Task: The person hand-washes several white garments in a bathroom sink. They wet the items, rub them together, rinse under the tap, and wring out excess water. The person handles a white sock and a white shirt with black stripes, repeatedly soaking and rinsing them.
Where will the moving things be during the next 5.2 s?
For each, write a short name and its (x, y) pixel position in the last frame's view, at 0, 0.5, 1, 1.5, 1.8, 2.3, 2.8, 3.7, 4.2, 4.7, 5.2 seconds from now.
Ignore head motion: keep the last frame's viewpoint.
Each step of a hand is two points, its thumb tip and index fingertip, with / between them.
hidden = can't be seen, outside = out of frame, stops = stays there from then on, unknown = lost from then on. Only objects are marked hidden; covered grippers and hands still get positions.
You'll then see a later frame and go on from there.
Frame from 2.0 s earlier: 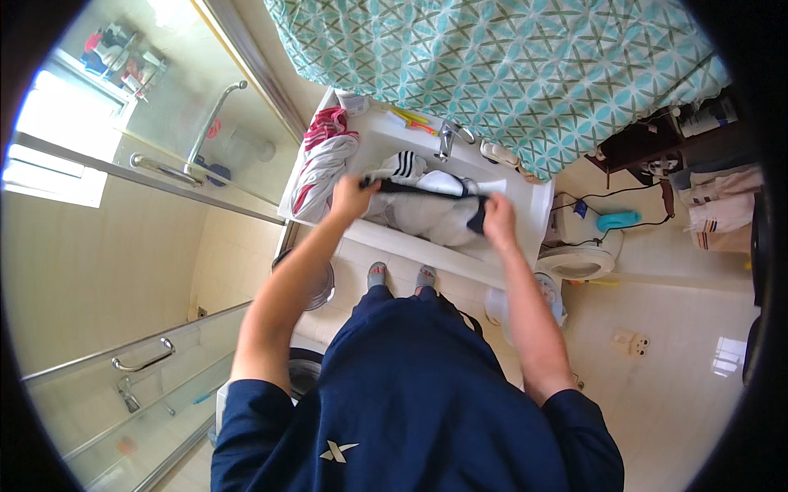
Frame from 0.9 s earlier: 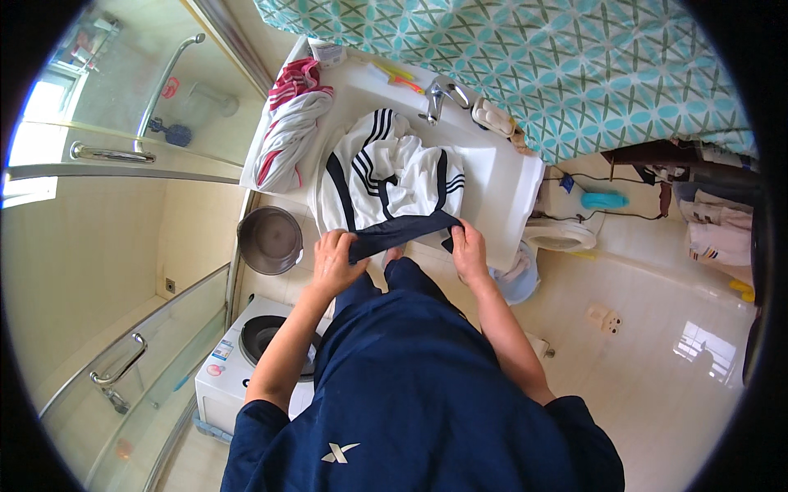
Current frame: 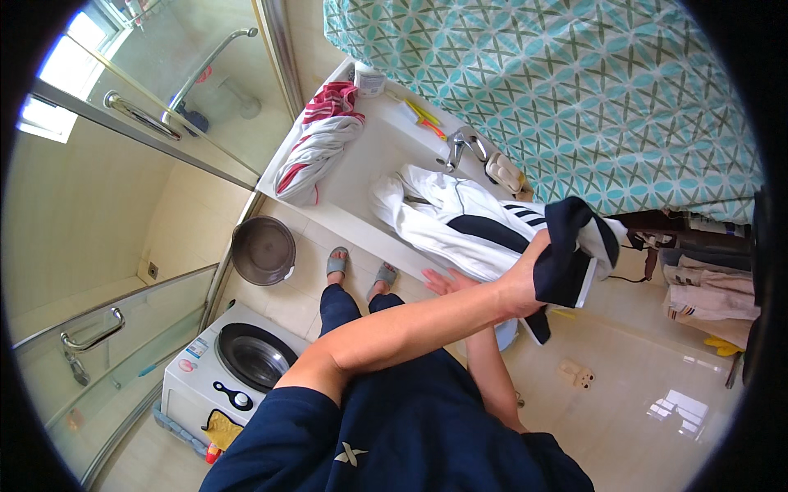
white jacket with black stripes: (486, 230) (408, 209) (435, 218) (415, 206) (415, 206) (414, 218) (410, 216) (412, 209) (407, 230) (409, 220) (418, 198)
left hand: (576, 266)/(578, 234) (385, 187)/(395, 175) (385, 175)/(411, 190) (389, 193)/(372, 173) (412, 201)/(414, 178) (411, 192)/(410, 185) (415, 172)/(410, 175) (408, 183)/(406, 178) (405, 213)/(396, 206) (406, 205)/(401, 191) (417, 161)/(413, 157)
right hand: (461, 268)/(432, 271) (488, 235)/(460, 220) (482, 224)/(457, 206) (448, 214)/(469, 205) (411, 217)/(428, 187) (415, 209)/(421, 197) (424, 197)/(431, 189) (422, 199)/(431, 188) (427, 244)/(431, 218) (417, 213)/(422, 200) (442, 197)/(451, 193)

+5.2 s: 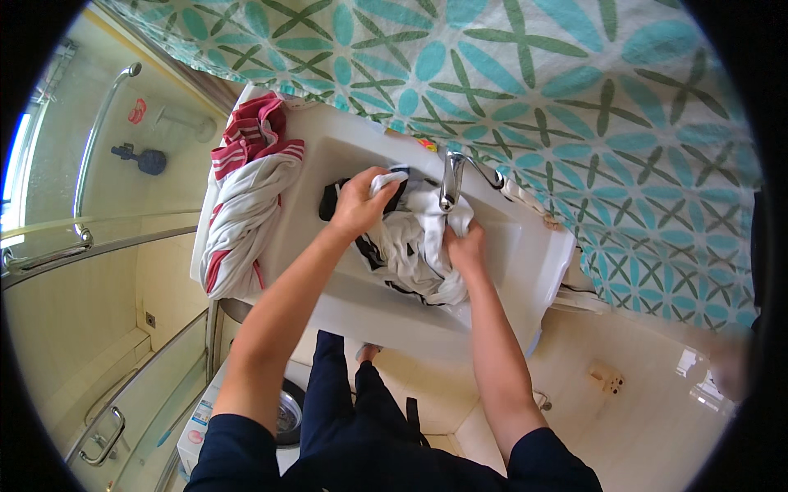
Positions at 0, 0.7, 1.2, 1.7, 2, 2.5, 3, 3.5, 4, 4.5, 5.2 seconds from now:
white jacket with black stripes: (406, 236) (402, 264) (399, 239) (392, 241) (394, 247) (393, 240) (393, 247) (396, 243) (390, 250) (395, 234) (416, 238)
left hand: (396, 189)/(390, 180) (397, 252)/(390, 234) (396, 248)/(386, 217) (392, 211)/(387, 203) (401, 186)/(394, 183) (395, 224)/(396, 201) (398, 204)/(389, 206) (392, 216)/(387, 206) (405, 214)/(396, 198) (395, 214)/(392, 197) (401, 253)/(395, 225)
right hand: (440, 226)/(452, 215) (427, 241)/(439, 225) (422, 283)/(433, 248) (408, 223)/(419, 215) (430, 208)/(426, 208) (408, 250)/(417, 222) (428, 244)/(423, 228) (415, 236)/(417, 216) (421, 248)/(421, 230) (417, 229)/(422, 214) (436, 284)/(439, 259)

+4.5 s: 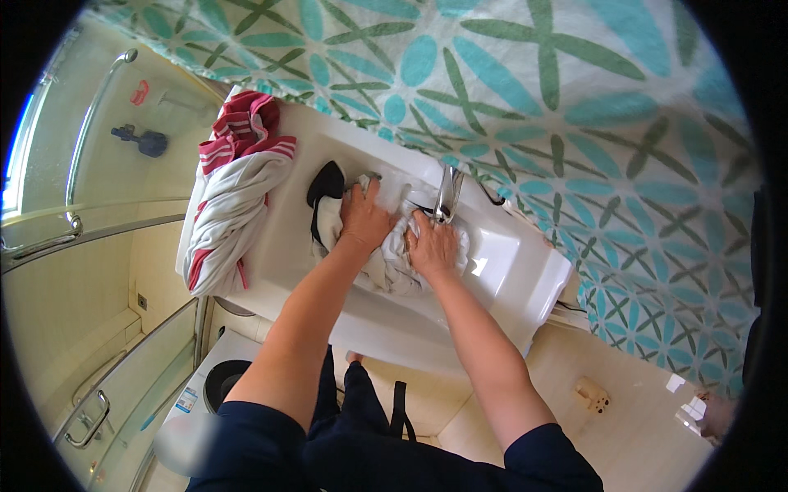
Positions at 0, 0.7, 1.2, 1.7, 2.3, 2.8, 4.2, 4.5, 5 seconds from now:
white jacket with black stripes: (389, 237) (407, 247) (389, 256) (391, 247) (381, 246) (390, 247) (397, 255) (394, 243) (390, 238)
left hand: (390, 217)/(388, 198) (391, 262)/(386, 232) (394, 240)/(392, 203) (384, 210)/(377, 200) (276, 201)/(300, 177) (354, 219)/(353, 191) (378, 235)/(367, 196) (387, 246)/(390, 207) (386, 202)/(378, 197)
right hand: (412, 234)/(419, 218) (425, 295)/(430, 271) (405, 265)/(405, 230) (410, 227)/(412, 210) (493, 280)/(491, 273) (411, 246)/(431, 209) (412, 297)/(440, 255) (391, 280)/(407, 229) (398, 234)/(416, 219)

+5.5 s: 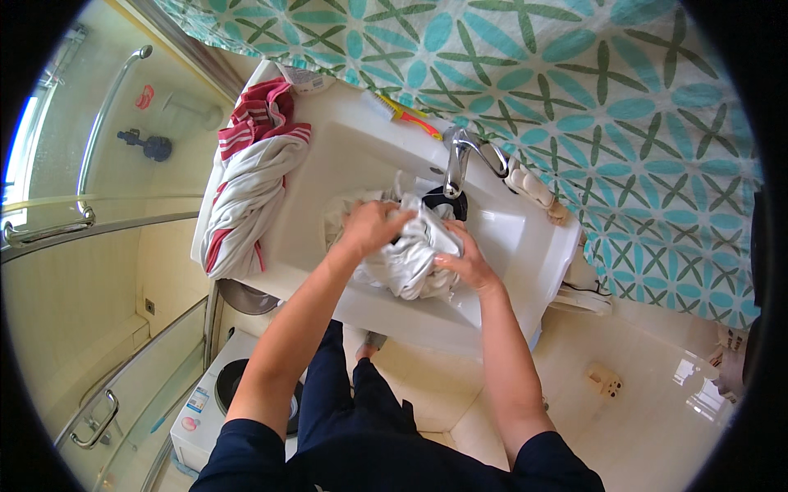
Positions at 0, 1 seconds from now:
right hand: (432, 250)/(437, 217) (411, 253)/(426, 221)

